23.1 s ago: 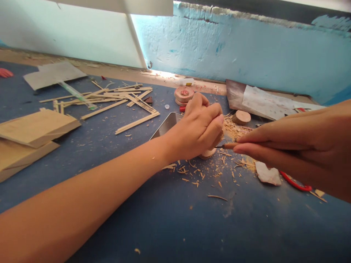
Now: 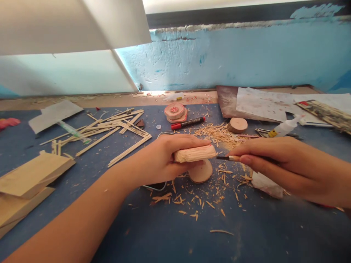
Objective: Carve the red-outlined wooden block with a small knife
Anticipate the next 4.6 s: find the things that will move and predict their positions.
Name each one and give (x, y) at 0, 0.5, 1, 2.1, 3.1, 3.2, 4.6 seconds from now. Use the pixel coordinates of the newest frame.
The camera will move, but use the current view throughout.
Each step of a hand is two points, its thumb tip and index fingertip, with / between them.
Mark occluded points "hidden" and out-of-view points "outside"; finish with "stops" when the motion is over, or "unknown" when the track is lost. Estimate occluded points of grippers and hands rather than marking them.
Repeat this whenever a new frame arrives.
left hand: (197, 166)/(213, 149) (195, 170)/(211, 153) (201, 171)/(211, 155) (199, 170)/(211, 156) (199, 174)/(212, 154) (198, 172)/(211, 156) (194, 170)/(211, 157)

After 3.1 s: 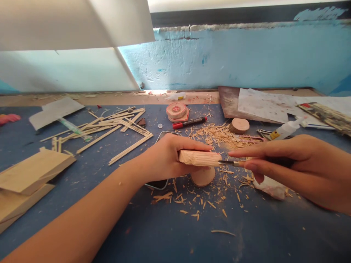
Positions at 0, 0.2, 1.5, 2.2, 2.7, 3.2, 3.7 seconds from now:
red-outlined wooden block: (200, 158) (199, 159) (200, 159) (201, 156) (203, 164) (209, 163) (203, 154)
small wooden-handled carving knife: (238, 164) (237, 166) (235, 166) (232, 160) (225, 160) (232, 146) (234, 159)
left hand: (202, 173)/(215, 153) (201, 171)/(214, 155) (196, 169)/(215, 156) (197, 169)/(217, 156) (206, 177)/(217, 160) (219, 188)/(228, 148) (221, 179)/(207, 134)
right hand: (248, 168)/(226, 160) (244, 171)/(226, 162) (242, 169)/(227, 159) (236, 164)/(230, 169) (229, 173)/(220, 161) (234, 152)/(225, 158) (235, 161)/(214, 150)

